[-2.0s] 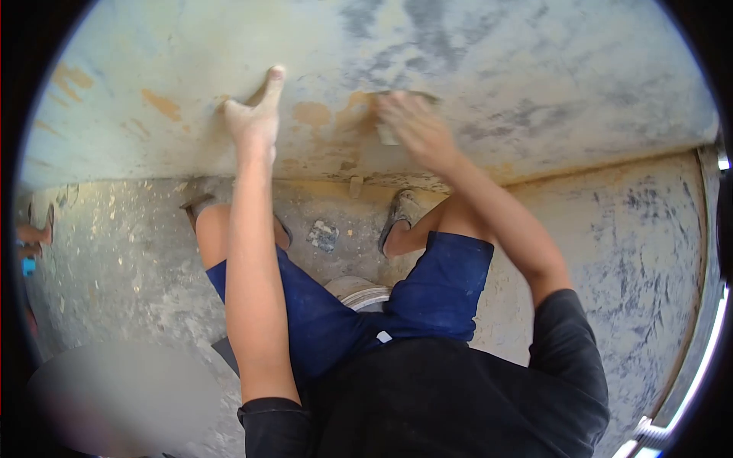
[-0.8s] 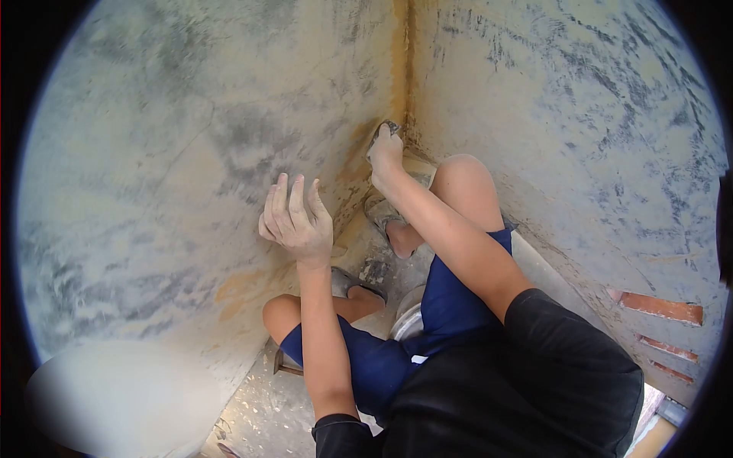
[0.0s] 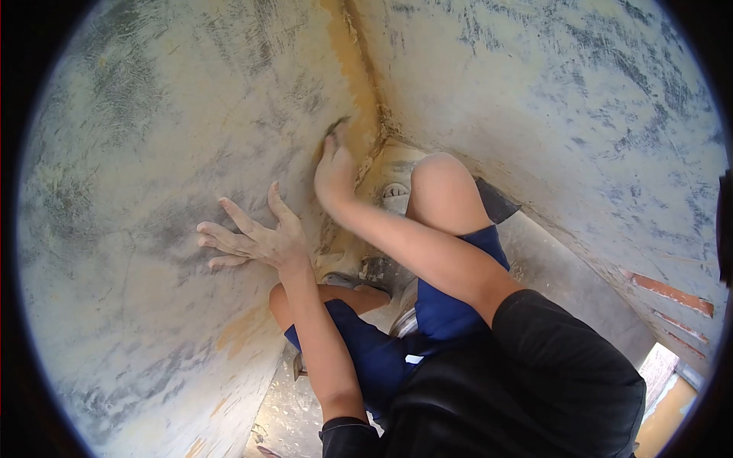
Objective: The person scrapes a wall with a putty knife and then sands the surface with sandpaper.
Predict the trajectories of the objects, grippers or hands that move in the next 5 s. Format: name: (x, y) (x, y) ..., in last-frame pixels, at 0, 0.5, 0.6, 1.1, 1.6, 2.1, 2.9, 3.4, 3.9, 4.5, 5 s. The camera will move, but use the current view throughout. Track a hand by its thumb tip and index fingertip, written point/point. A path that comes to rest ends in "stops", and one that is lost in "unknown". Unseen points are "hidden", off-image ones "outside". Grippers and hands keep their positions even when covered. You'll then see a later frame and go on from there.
worn dark sandpaper piece: (336, 131) (320, 152) (311, 165) (343, 131) (332, 145) (338, 137) (335, 140) (340, 139) (349, 132) (348, 145) (331, 142)
left hand: (273, 187)/(220, 197) (274, 211)/(220, 220) (274, 208)/(218, 217) (273, 212)/(221, 212) (269, 220)/(228, 208) (267, 225)/(231, 211) (271, 231)/(236, 212) stops
right hand: (331, 135)/(336, 129) (318, 153)/(327, 141) (314, 160)/(320, 149) (333, 134)/(331, 141) (334, 144)/(335, 143) (340, 134)/(335, 142) (323, 168)/(341, 140) (323, 162)/(340, 130) (336, 145)/(350, 120) (348, 125)/(343, 125) (318, 152)/(333, 125)

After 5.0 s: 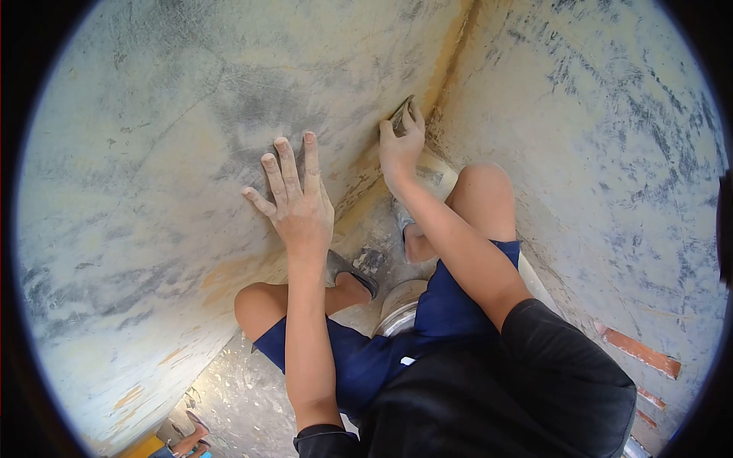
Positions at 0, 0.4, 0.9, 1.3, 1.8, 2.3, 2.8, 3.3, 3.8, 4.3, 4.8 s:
worn dark sandpaper piece: (399, 117) (402, 116) (405, 111) (418, 112) (381, 127) (395, 116) (403, 117) (396, 117) (382, 127) (401, 115) (409, 109)
right hand: (386, 120)/(405, 104) (397, 115)/(412, 99) (394, 119)/(409, 97) (413, 122)/(422, 103) (371, 152)/(389, 120) (381, 142)/(401, 114) (390, 135)/(407, 111) (387, 142)/(404, 113) (384, 146)/(402, 116) (393, 133)/(409, 110) (401, 127)/(414, 109)

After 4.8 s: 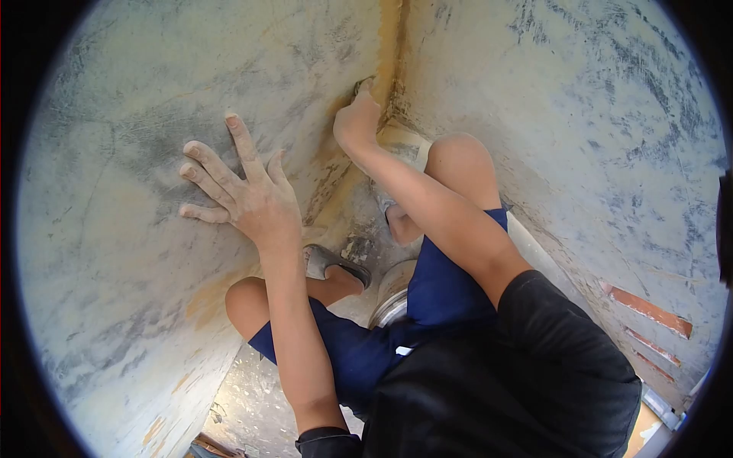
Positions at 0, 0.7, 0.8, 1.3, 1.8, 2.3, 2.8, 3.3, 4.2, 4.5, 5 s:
worn dark sandpaper piece: (361, 89) (346, 100) (352, 95) (348, 97) (359, 89) (366, 86) (348, 99) (351, 94) (349, 94) (349, 93) (363, 85)
right hand: (354, 110)/(366, 88) (348, 125)/(359, 90) (354, 119)/(365, 86) (350, 120)/(362, 85) (358, 111)/(369, 81) (361, 103)/(363, 90) (356, 112)/(368, 80) (352, 120)/(366, 88) (354, 122)/(362, 90) (355, 120)/(366, 92) (359, 110)/(371, 82)

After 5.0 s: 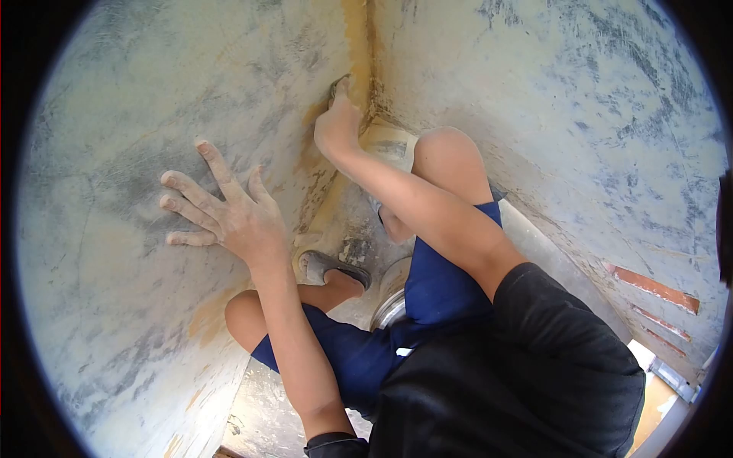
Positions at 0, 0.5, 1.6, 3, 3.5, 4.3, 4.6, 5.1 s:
worn dark sandpaper piece: (337, 89) (329, 99) (334, 93) (322, 109) (329, 101) (326, 103) (323, 107) (329, 97)
right hand: (335, 116)/(345, 85) (331, 119)/(336, 90) (337, 125)/(342, 93) (333, 129)/(336, 92) stops

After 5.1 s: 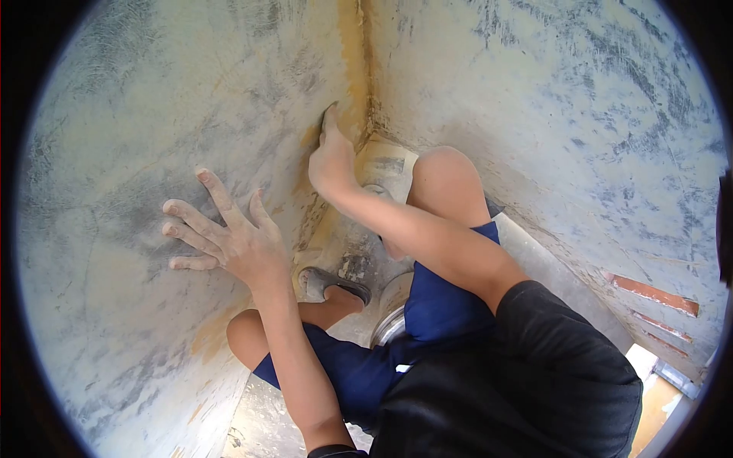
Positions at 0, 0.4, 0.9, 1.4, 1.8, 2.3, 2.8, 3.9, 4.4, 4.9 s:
worn dark sandpaper piece: (326, 118) (326, 119) (334, 115) (344, 110) (341, 107) (340, 110) (327, 122) (306, 147) (313, 141) (313, 145)
right hand: (329, 149)/(334, 114) (332, 152)/(332, 115) (337, 139)/(346, 103) (344, 127)/(348, 102) (349, 122)/(352, 91) (349, 129)/(353, 93) (329, 146)/(334, 112) (310, 168)/(314, 134) (318, 163)/(319, 132) (320, 162)/(321, 129)

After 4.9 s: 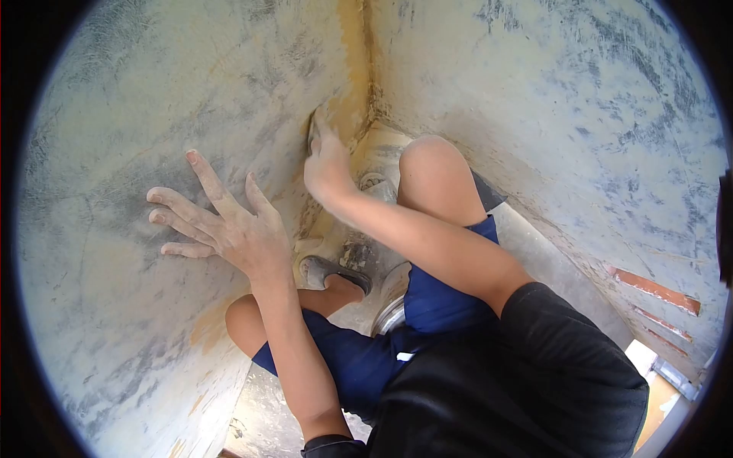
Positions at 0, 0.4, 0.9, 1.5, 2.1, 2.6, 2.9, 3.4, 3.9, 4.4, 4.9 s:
worn dark sandpaper piece: (313, 131) (302, 141) (304, 136) (298, 150) (299, 157) (313, 176) (312, 188) (312, 198) (306, 177) (317, 147) (346, 157)
right hand: (320, 148)/(321, 115) (308, 154)/(310, 121) (311, 154)/(312, 118) (314, 157)/(313, 118) (305, 173)/(305, 135) (331, 167)/(319, 166) (326, 170)/(315, 171) (300, 186)/(295, 190) (303, 169)/(301, 174) (311, 150)/(317, 139) (345, 147)/(361, 135)

